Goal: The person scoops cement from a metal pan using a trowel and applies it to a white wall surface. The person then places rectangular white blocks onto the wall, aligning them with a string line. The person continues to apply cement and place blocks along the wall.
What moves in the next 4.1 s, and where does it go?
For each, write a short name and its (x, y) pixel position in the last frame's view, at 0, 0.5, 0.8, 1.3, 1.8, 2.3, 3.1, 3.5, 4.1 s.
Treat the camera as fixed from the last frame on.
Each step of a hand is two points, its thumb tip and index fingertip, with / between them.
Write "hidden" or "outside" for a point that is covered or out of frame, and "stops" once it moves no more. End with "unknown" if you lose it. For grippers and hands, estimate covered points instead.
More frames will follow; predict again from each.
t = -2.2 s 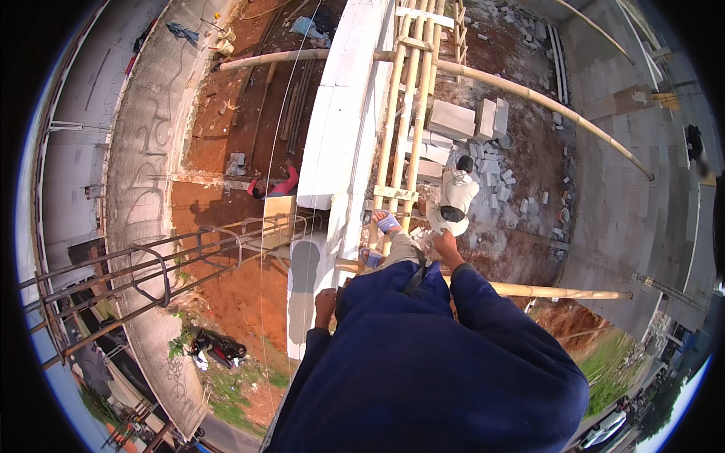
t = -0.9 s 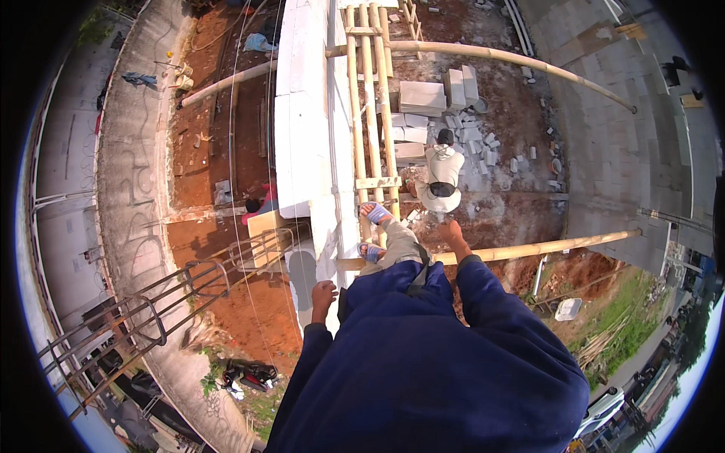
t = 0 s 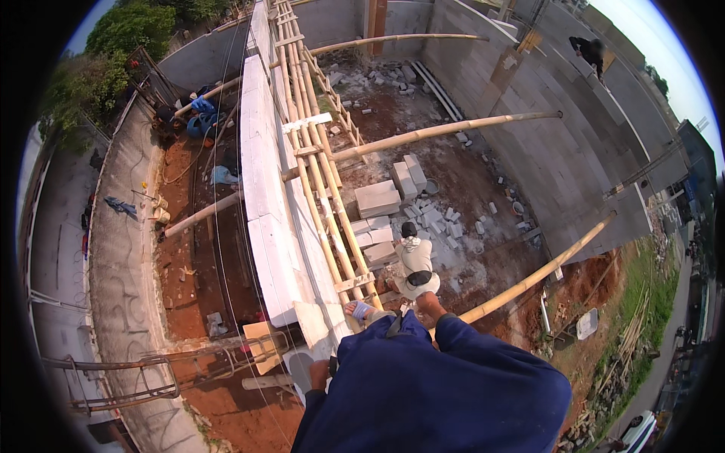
left hand: (334, 359)/(336, 360) (343, 360)/(339, 358) (345, 362)/(345, 362) (350, 371)/(349, 373) (342, 371)/(342, 373) (344, 372)/(344, 373) (345, 374)/(348, 377) (347, 369)/(346, 371) (347, 369)/(347, 371)
right hand: (419, 297)/(422, 300) (426, 296)/(428, 297) (431, 295)/(431, 298) (434, 302)/(435, 302) (427, 308)/(428, 308) stops

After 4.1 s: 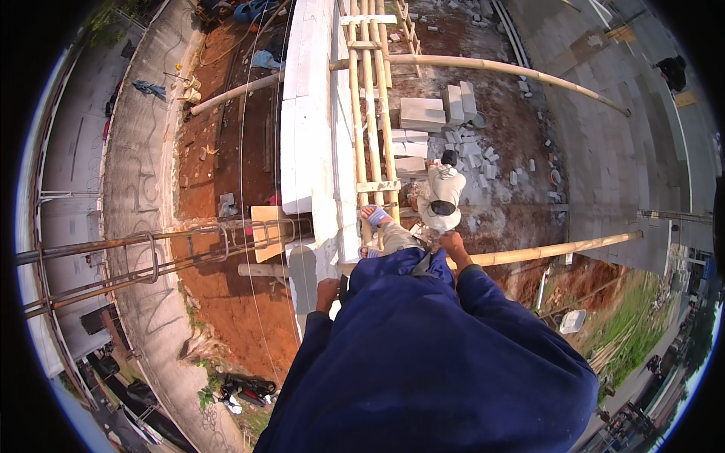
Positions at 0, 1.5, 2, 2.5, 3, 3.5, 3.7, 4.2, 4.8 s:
left hand: (338, 283)/(338, 285) (332, 289)/(337, 289) (332, 288)/(332, 291) (336, 284)/(337, 285) (338, 285)/(339, 285) (339, 304)/(339, 305) (344, 300)/(342, 299) (341, 299)/(340, 293) (325, 304)/(324, 300)
right hand: (435, 239)/(437, 238) (429, 238)/(429, 239) (422, 245)/(422, 246) (427, 246)/(429, 245) (429, 244)/(430, 242) (421, 250)/(422, 250) (424, 245)/(426, 244) (429, 249)/(429, 249) (412, 246)/(418, 243)

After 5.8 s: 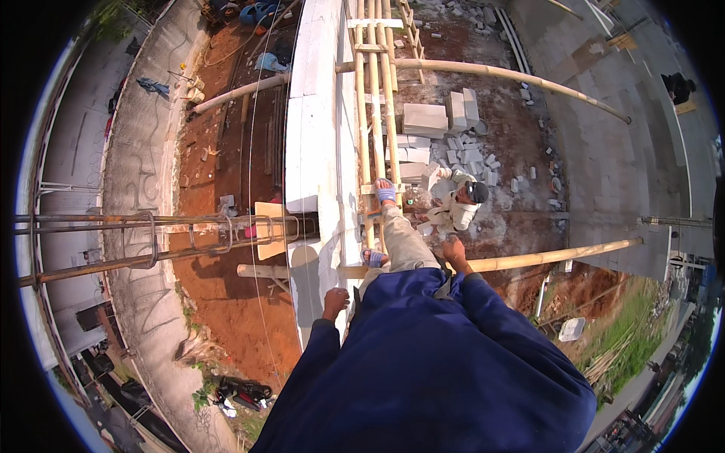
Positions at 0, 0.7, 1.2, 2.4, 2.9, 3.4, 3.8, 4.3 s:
left hand: (346, 292)/(347, 291) (352, 308)/(353, 308) (405, 254)/(389, 254) (408, 246)/(397, 244) stops
right hand: (440, 240)/(447, 237) (433, 231)/(436, 229) (408, 206)/(421, 200) (394, 250)/(400, 257) (392, 245)/(403, 251) (397, 247)/(404, 250) (399, 247)/(400, 249) (397, 244)/(397, 248)

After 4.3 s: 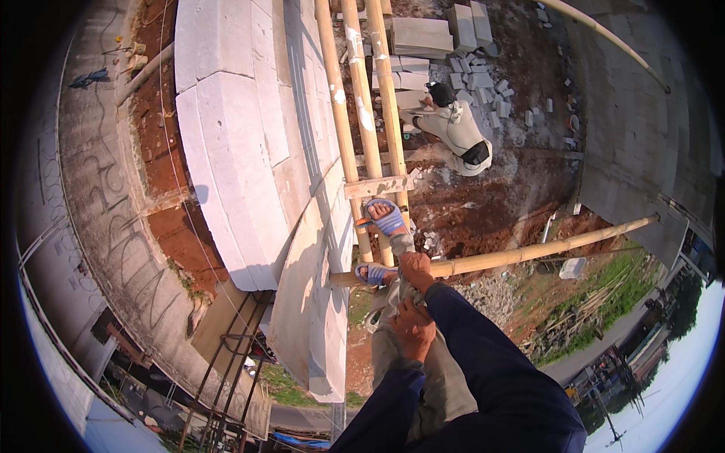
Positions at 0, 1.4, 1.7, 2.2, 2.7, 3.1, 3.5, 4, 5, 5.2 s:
rectangular white concrete block: (412, 101) (412, 101) (412, 101) (412, 101) (412, 101) (443, 115) (441, 128) outside outside outside
left hand: (420, 306)/(412, 301) (420, 304)/(411, 301) (419, 306)/(410, 300) (418, 308)/(411, 299) (414, 310)/(407, 298) (417, 310)/(406, 294) (415, 308)/(403, 298) (392, 339)/(374, 323) (399, 423)/(361, 420) (394, 446)/(351, 443)
right hand: (404, 261)/(405, 266) (402, 257)/(405, 259) (401, 264)/(404, 262) (405, 265)/(408, 264) (423, 175)/(449, 159) (433, 143)/(469, 128) (455, 159)/(477, 148) (530, 283)/(562, 246) outside outside

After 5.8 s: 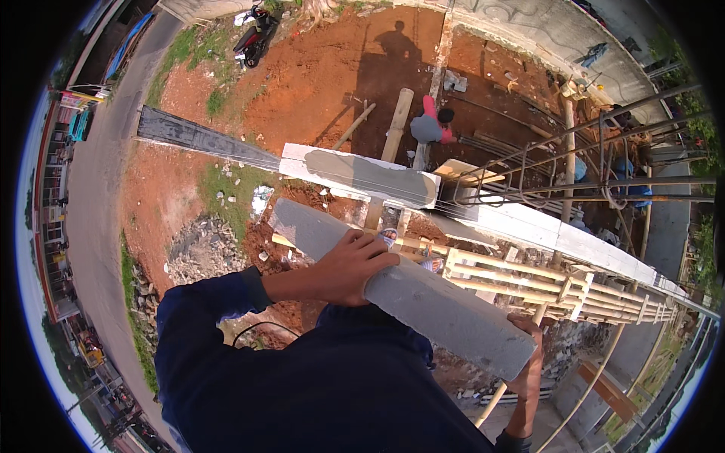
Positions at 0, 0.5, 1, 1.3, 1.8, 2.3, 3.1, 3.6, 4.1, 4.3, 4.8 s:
rectangular white concrete block: (402, 289) (453, 217) (404, 135) (393, 156) (379, 175) (378, 176) (374, 183) (376, 183) (361, 188) (358, 182) (358, 177)
left hand: (373, 300)/(396, 262) (294, 217)/(322, 137) (342, 148)/(363, 107) (349, 166)/(366, 135) (351, 187)/(363, 161) (352, 191)/(361, 169) (353, 197)/(364, 177) (357, 198)/(369, 177) (375, 149)/(371, 135) (262, 198)/(287, 195) (317, 183)/(297, 170)
right hand: (496, 356)/(517, 321) (502, 303)/(534, 266) (439, 342)/(453, 332) (418, 381)/(427, 378) (405, 395)/(405, 392) (400, 400)/(402, 397) (406, 396)/(406, 395) (424, 282)/(428, 269) (392, 223)/(388, 207) (409, 213)/(408, 185) (442, 205)/(434, 173)

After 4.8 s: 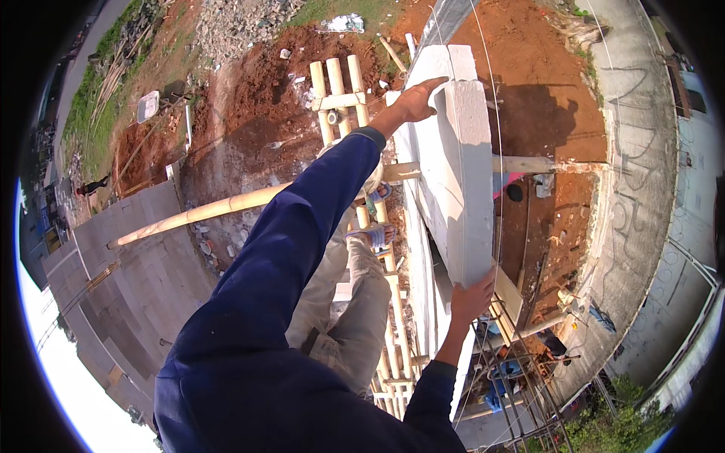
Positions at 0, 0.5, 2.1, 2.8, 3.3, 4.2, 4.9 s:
rectangular white concrete block: (467, 176) (468, 179) (448, 193) (453, 191) (458, 183) (457, 179) (455, 192)
left hand: (435, 113)/(445, 78) (445, 108)/(455, 81) (418, 71)/(427, 62) (427, 83)/(437, 70) (437, 94)/(442, 73) (428, 100)/(439, 73) (430, 100)/(444, 74)
right hand: (459, 285)/(495, 268) (462, 287)/(496, 272) (441, 272)/(457, 279) (447, 273)/(456, 278) (443, 276)/(453, 278) stops

